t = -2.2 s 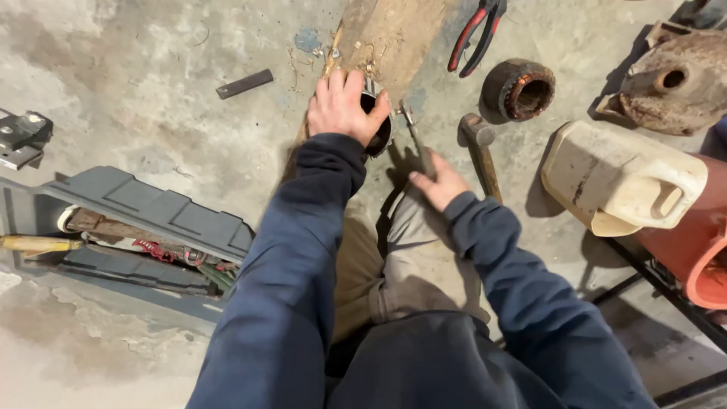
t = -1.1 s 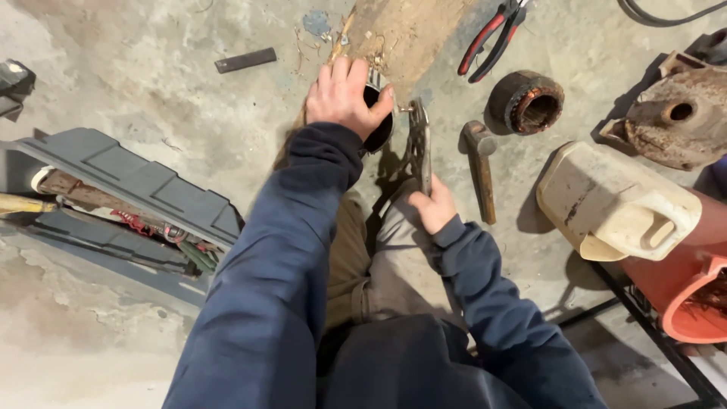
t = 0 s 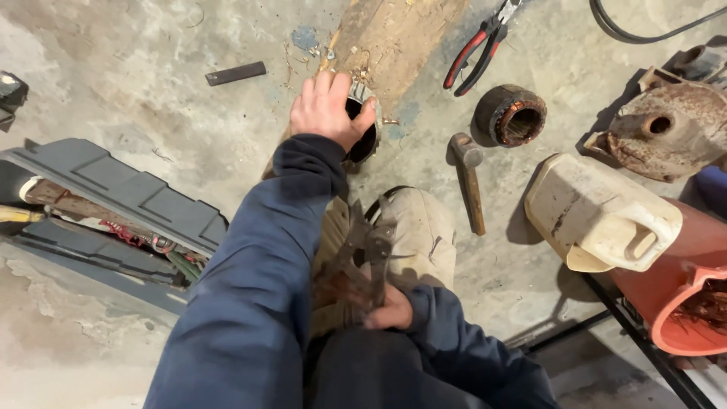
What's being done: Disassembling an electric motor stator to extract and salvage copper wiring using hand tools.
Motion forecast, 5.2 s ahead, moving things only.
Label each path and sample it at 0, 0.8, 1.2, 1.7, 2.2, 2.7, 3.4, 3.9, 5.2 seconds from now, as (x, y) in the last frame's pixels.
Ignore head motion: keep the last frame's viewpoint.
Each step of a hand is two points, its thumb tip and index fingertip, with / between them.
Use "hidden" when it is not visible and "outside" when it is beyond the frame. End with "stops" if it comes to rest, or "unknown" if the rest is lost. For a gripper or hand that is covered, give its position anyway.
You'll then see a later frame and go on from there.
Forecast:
finned aluminium motor housing: (354, 123) (361, 119) (367, 123) (376, 126) (381, 123) (390, 142) (369, 108) (403, 152) (659, 212)
steel locking pliers: (378, 261) (377, 200) (441, 78) (461, 67) stops
left hand: (371, 102)/(346, 86) (374, 96)/(349, 78) (350, 140)/(311, 96) (362, 143)/(328, 111) (365, 154)/(329, 114) (361, 169)/(329, 123) (353, 144)/(313, 95) (363, 180)/(344, 135) (388, 140)/(390, 125)
right hand: (371, 323)/(349, 267) (374, 264)/(372, 215) (444, 129)/(465, 77) (401, 158)/(439, 130) (403, 153)/(432, 105) (427, 169)/(442, 120) (389, 146)/(424, 96) (474, 128)/(442, 110) (635, 254)/(631, 242)

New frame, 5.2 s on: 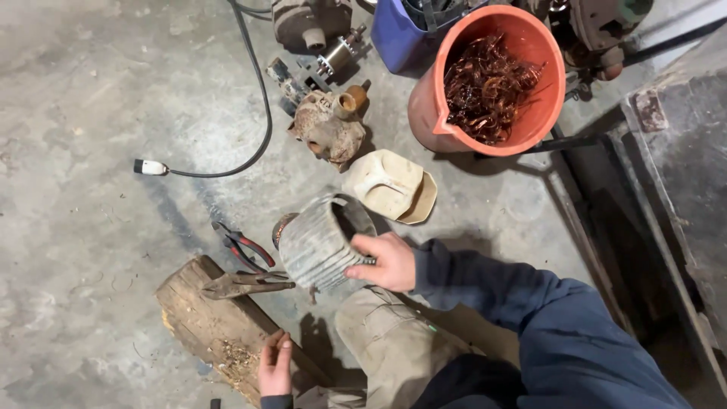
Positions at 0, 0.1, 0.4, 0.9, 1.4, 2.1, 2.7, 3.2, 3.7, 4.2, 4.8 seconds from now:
finned aluminium motor housing: (325, 241) (323, 248) (306, 310) outside outside outside outside outside outside outside hidden
left hand: (284, 343)/(280, 331) (292, 348)/(287, 336) (287, 364)/(287, 338) outside outside outside outside outside outside outside outside
right hand: (349, 266)/(353, 251) (351, 270)/(357, 256) (345, 344)/(336, 321) (390, 216)/(360, 195) (384, 231)/(350, 203) unknown

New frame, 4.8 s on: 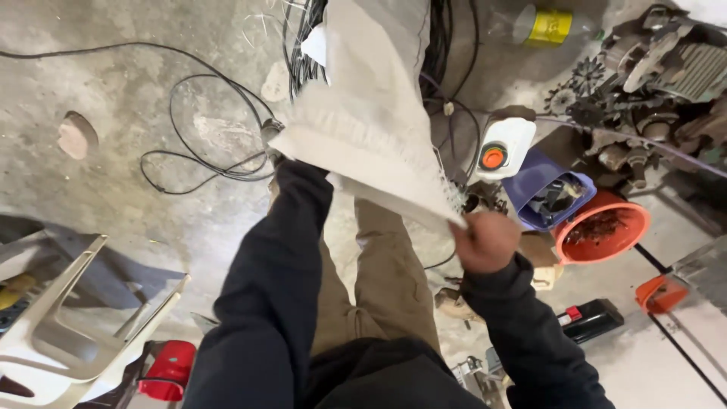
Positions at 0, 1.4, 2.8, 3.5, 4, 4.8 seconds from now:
white woven sack: (369, 114) (365, 89) (343, 118) stops
left hand: (349, 161)/(339, 139) (168, 152)/(174, 148) (262, 235)/(277, 195) (334, 282)/(336, 268) (344, 256)/(348, 238) (466, 292)/(486, 279)
right hand: (447, 227)/(457, 224) (540, 167)/(536, 182) (376, 300)/(377, 296) (378, 352)/(376, 347) (369, 356)/(366, 350) (422, 327)/(418, 325)

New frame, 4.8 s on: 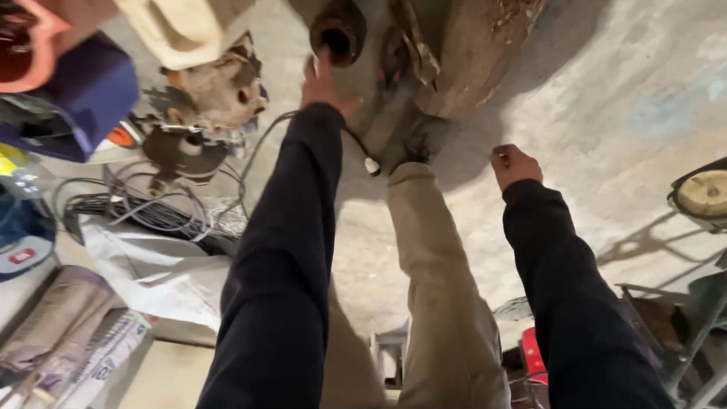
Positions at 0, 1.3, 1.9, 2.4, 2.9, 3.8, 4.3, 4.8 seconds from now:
steel locking pliers: (418, 48) (418, 48) (406, 62) (402, 55) (505, 4) outside stops
red and black pliers: (392, 66) (392, 66) (392, 66) (384, 49) outside outside stops
copper-wound stator: (337, 36) (364, 228) (334, 196) (333, 186) (334, 192) (327, 188) (330, 184) (336, 181)
left hand: (359, 99)/(320, 47) (375, 251)/(353, 224) (348, 218)/(323, 196) (346, 210)/(320, 185) (346, 212)/(322, 187) (340, 208)/(316, 183) (342, 207)/(318, 180) (347, 204)/(324, 176)
right hand: (493, 159)/(499, 158) (394, 105)/(402, 83) (392, 79)/(419, 55) (375, 69)/(410, 56) (462, 22)/outside (347, 16)/outside (485, 61)/(503, 48) (474, 64)/(502, 61)

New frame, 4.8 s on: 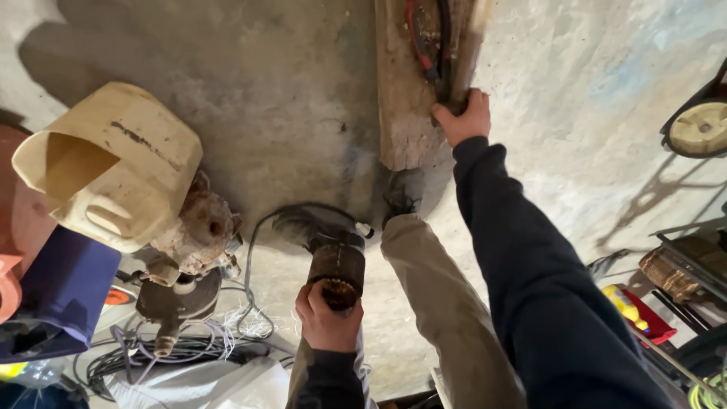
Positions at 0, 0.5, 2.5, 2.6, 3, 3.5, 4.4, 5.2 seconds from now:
wooden-handled hammer: (468, 57) (508, 56) hidden hidden hidden hidden hidden hidden
right hand: (436, 107)/(464, 96) (482, 96)/(509, 92) unknown

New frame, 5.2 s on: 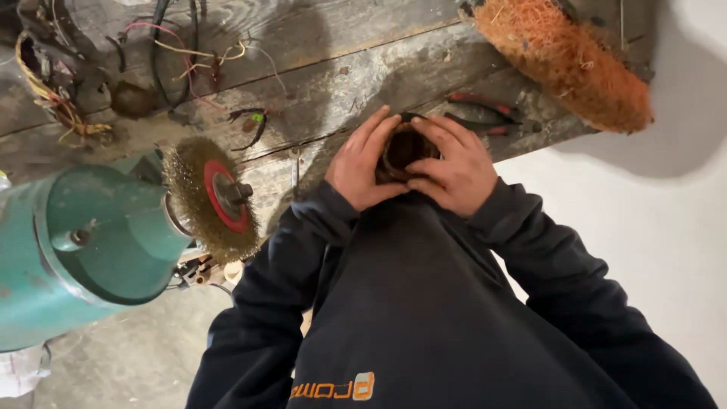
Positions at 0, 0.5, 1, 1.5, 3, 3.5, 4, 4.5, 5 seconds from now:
copper-wound stator: (407, 149) (395, 167) (404, 166) (398, 167) (388, 166) (391, 167) (388, 164) (395, 173) (393, 166)
red-handled screwdriver: outside outside outside outside (657, 58) (477, 191) (457, 192) (443, 190) (472, 198)
left hand: (406, 187)/(395, 115) (419, 194)/(373, 147) (417, 216)/(362, 182) (404, 198)/(394, 144) (402, 202)/(375, 145) (397, 211)/(386, 143) (393, 209)/(376, 131) (407, 207)/(381, 140) (403, 207)/(386, 134)
right hand: (415, 183)/(413, 166) (421, 183)/(407, 182) (441, 168)/(425, 133) (429, 217)/(421, 130) (621, 134)/(618, 119) (512, 211)/(497, 188) (475, 207)/(461, 186) (453, 201)/(451, 191) (504, 223)/(495, 199)

